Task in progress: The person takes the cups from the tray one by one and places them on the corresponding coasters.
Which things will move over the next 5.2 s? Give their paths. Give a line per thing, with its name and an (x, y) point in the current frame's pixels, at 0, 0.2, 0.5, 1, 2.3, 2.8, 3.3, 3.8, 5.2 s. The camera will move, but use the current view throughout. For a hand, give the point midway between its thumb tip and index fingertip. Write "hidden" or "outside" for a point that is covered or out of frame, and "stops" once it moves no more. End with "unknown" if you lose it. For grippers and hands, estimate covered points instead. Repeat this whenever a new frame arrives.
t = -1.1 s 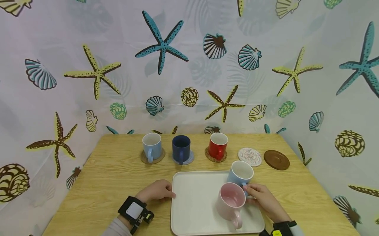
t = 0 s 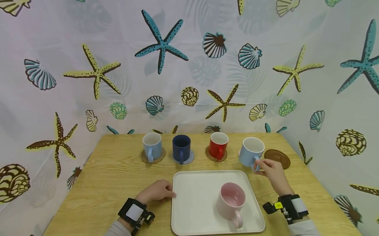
pink mug: (231, 202) (231, 202) (231, 202) (231, 202) (231, 201) (232, 201) (233, 202) (235, 199) (283, 150)
right hand: (253, 161) (254, 156) (254, 153) (254, 155) (238, 213) (241, 211) (245, 210) (249, 204) (287, 155)

